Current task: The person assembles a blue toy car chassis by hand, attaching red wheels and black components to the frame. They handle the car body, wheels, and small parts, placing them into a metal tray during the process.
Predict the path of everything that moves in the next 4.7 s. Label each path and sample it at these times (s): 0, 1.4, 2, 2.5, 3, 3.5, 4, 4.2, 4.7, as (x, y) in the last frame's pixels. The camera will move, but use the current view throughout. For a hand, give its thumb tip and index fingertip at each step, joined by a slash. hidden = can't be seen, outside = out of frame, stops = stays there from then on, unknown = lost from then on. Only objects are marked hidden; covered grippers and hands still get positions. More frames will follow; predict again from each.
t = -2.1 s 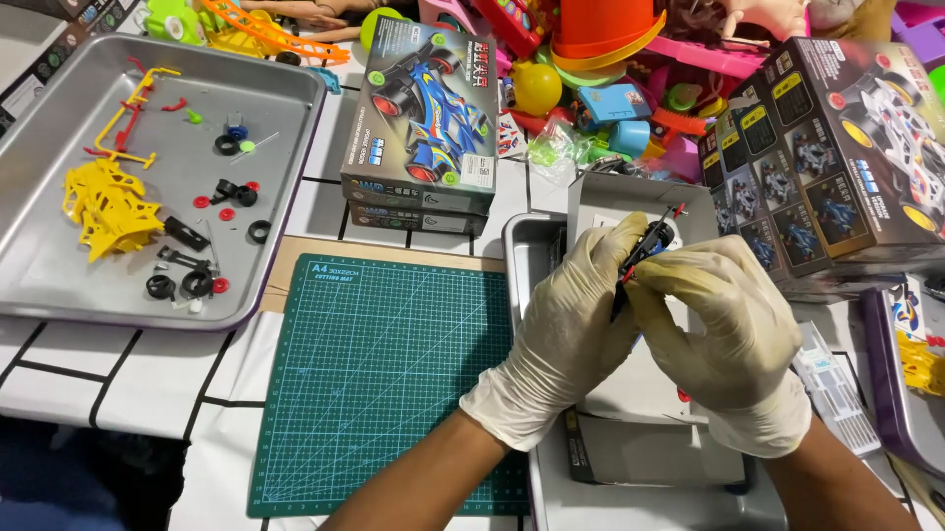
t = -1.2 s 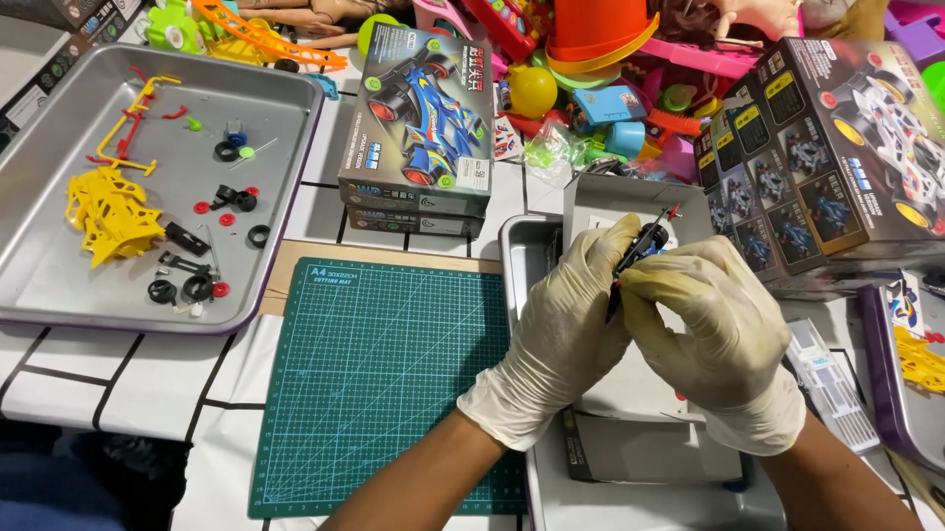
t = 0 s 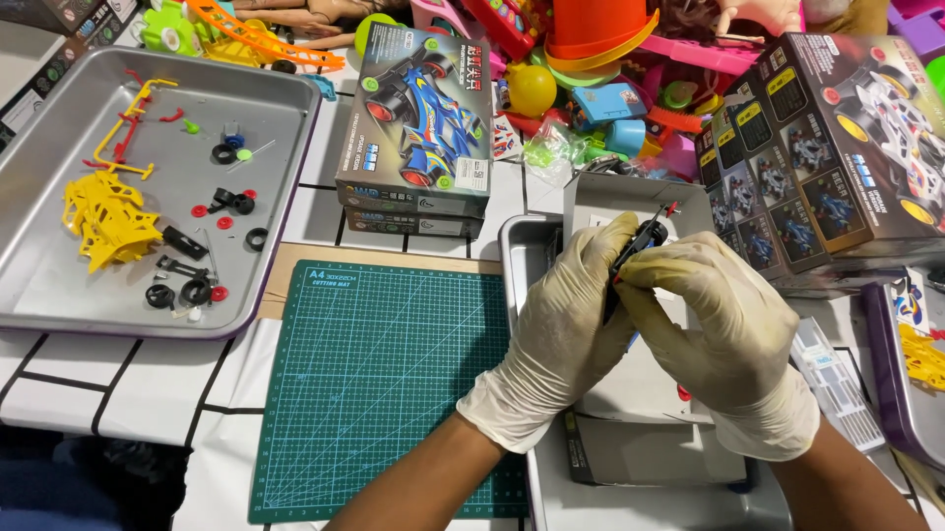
right hand: (625, 266)/(636, 270) (627, 266)/(636, 272) (618, 270)/(636, 265) (631, 263)/(642, 274) (631, 272)/(645, 278) (643, 263)/(647, 275) (630, 275)/(643, 268) (641, 264)/(646, 276) (629, 288)/(644, 265)

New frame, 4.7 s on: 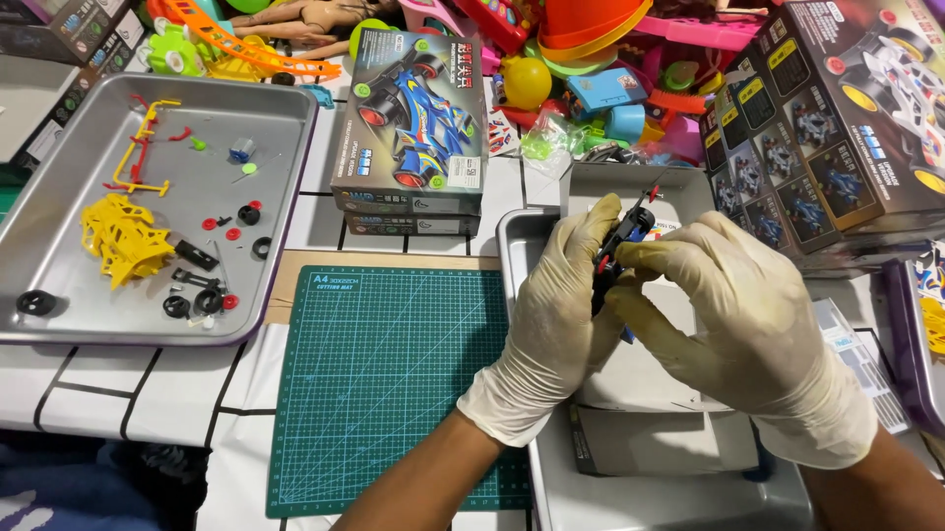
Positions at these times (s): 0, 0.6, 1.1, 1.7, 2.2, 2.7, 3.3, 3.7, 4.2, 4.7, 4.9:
blue toy car chassis: (620, 251) (630, 254) (620, 276) (570, 249) (580, 253) (586, 257) (587, 256) (627, 258) (667, 270) (674, 351) (677, 339)
small red roller wheel: hidden hidden hidden (690, 370) (706, 290) (690, 301) (673, 295) (720, 263) (729, 188) (635, 258) (637, 243)
left hand: (635, 276)/(611, 200) (630, 279)/(625, 209) (615, 252)/(580, 184) (553, 216)/(495, 165) (559, 221)/(526, 176) (565, 220)/(531, 173) (575, 223)/(528, 176) (593, 237)/(527, 180) (579, 235)/(592, 199) (691, 345)/(645, 223) (696, 327)/(649, 223)
right hand: (617, 278)/(629, 254) (625, 269)/(637, 265) (686, 249)/(717, 210) (692, 377)/(703, 354) (701, 301)/(709, 286) (685, 304)/(696, 292) (688, 315)/(709, 278) (677, 316)/(700, 215) (764, 248)/(739, 202) (711, 278)/(689, 241) (759, 272)/(715, 229)

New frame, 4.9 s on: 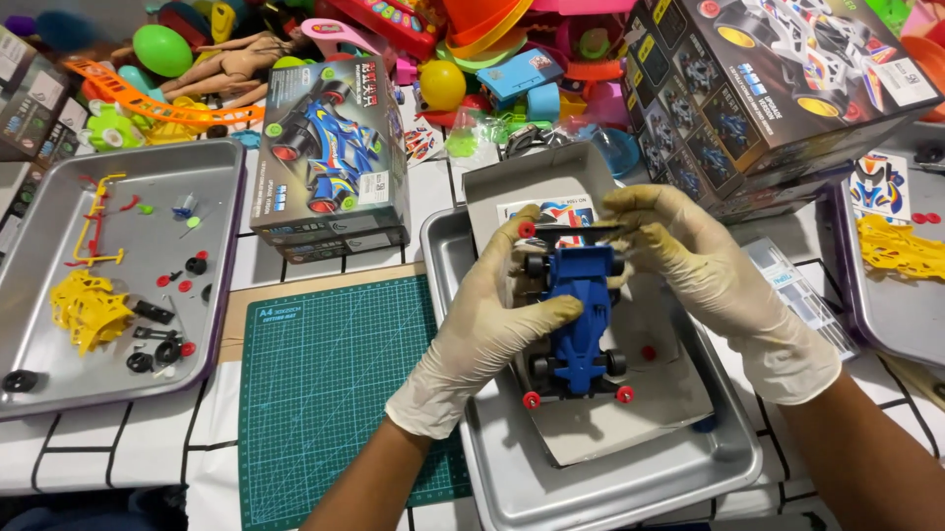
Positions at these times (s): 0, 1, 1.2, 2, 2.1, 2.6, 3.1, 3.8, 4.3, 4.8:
blue toy car chassis: (579, 314) (512, 253) (515, 250) (517, 252) (512, 253) (437, 235) (465, 240) (485, 248) (482, 252) (495, 269)
small red roller wheel: (526, 229) (443, 198) (448, 196) (451, 196) (443, 194) (370, 172) (401, 177) (428, 180) (422, 182) (441, 188)
left hand: (578, 302)/(540, 206) (505, 245)/(464, 182) (509, 243)/(469, 181) (511, 243)/(470, 181) (506, 241)/(464, 177) (420, 219)/(395, 176) (453, 229)/(418, 173) (478, 234)/(463, 179) (475, 234)/(460, 179) (487, 250)/(472, 177)
right hand: (637, 237)/(608, 199) (625, 333)/(628, 328) (639, 356)/(647, 339) (641, 333)/(651, 338) (639, 329)/(656, 343) (642, 319)/(653, 332) (657, 318)/(648, 322) (631, 313)/(638, 325) (634, 310)/(644, 322) (609, 243)/(613, 235)

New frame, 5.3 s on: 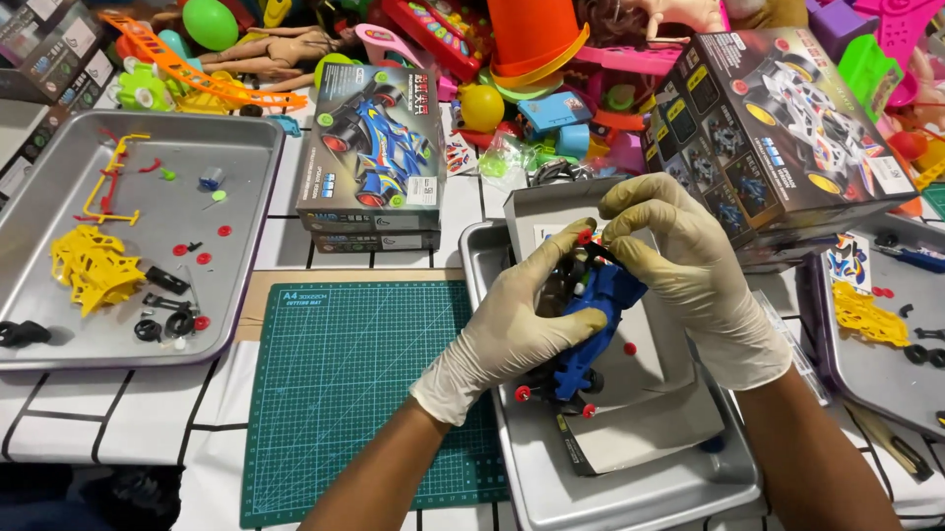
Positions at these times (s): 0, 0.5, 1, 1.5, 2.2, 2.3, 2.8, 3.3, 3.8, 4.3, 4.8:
blue toy car chassis: (591, 322) (595, 332) (596, 331) (594, 331) (595, 331) (596, 331) (597, 328) (597, 334) (603, 340) stops
small red roller wheel: (585, 236) (594, 249) (595, 248) (594, 251) (593, 250) (593, 250) (591, 248) (595, 250) (605, 256) (606, 260) (612, 253)
left hand: (599, 316)/(588, 225) (609, 325)/(597, 232) (610, 323)/(598, 230) (609, 325)/(598, 234) (609, 325)/(595, 236) (609, 326)/(595, 236) (607, 324)/(593, 231) (604, 328)/(602, 247) (611, 334)/(606, 250) (616, 340)/(607, 244) (585, 294)/(603, 258)
right hand: (610, 242)/(610, 239) (606, 241)/(605, 240) (611, 234)/(615, 232) (610, 239)/(612, 236) (606, 240)/(609, 238) (606, 244)/(609, 240) (603, 250)/(603, 242) (622, 268)/(612, 239) (613, 277)/(612, 258) (609, 276)/(617, 266) (621, 267)/(624, 265)

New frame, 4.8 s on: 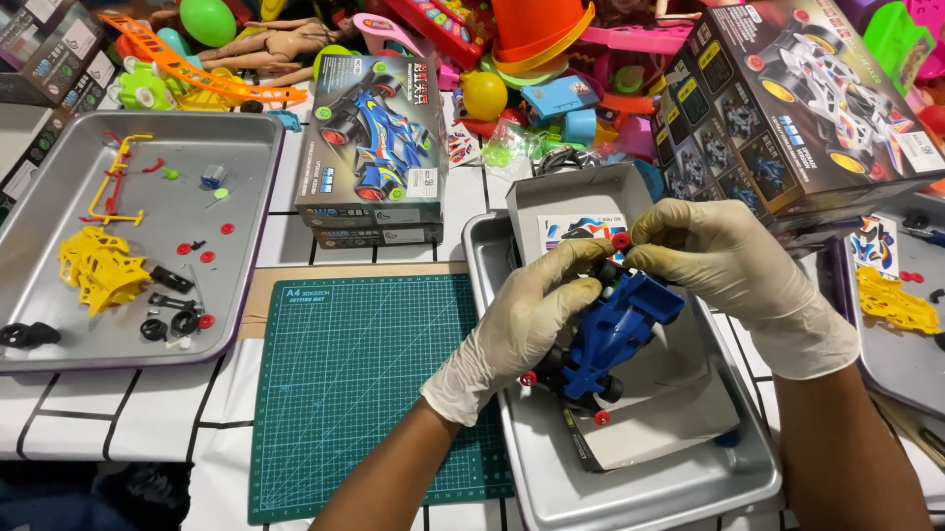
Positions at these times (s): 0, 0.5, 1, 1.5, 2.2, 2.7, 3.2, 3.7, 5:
blue toy car chassis: (613, 330) (603, 340) (604, 336) (586, 345) (583, 350) (586, 346) (588, 334) (587, 332) (582, 338)
small red roller wheel: (622, 240) (608, 249) (605, 247) (576, 256) (554, 261) (558, 256) (567, 242) (564, 242) hidden
left hand: (593, 284)/(612, 246) (597, 281)/(611, 269) (593, 278)/(607, 265) (578, 280)/(578, 281) (565, 280)/(566, 281) (564, 268)/(569, 265) (548, 246)/(550, 241) (532, 230)/(532, 221) (589, 263)/(595, 239)
right hand: (631, 255)/(634, 253) (626, 261)/(623, 256) (628, 274)/(621, 250) (609, 281)/(605, 261) (593, 273)/(587, 262) (597, 265)/(594, 253) (604, 253)/(598, 238) (600, 254)/(593, 235) (573, 255)/(584, 227)

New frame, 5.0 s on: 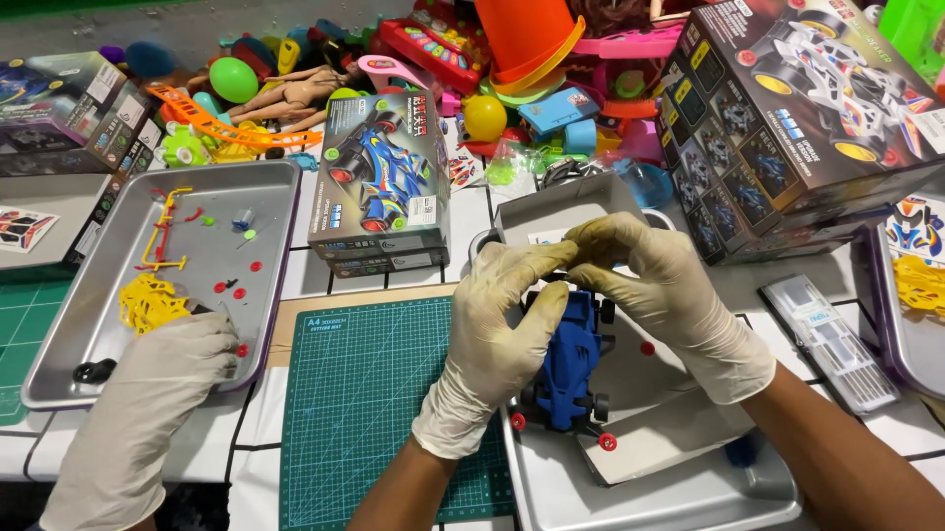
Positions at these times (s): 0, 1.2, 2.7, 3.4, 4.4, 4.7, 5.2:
blue toy car chassis: (570, 354) (568, 345) (627, 276) (622, 275) (622, 309) (582, 336) (585, 340)
small red roller wheel: hidden (532, 266) (603, 206) (601, 208) (582, 222) (551, 251) hidden
left hand: (566, 280)/(570, 257) (506, 247)/(523, 231) (541, 356)/(515, 319) (526, 344)/(518, 329) (562, 283)/(557, 281) (567, 285)/(566, 279) (566, 272)/(563, 271)
right hand: (562, 270)/(569, 243) (564, 262)/(563, 241) (645, 206)/(641, 187) (638, 209)/(638, 191) (632, 224)/(628, 201) (595, 253)/(587, 238) (571, 257)/(571, 244)

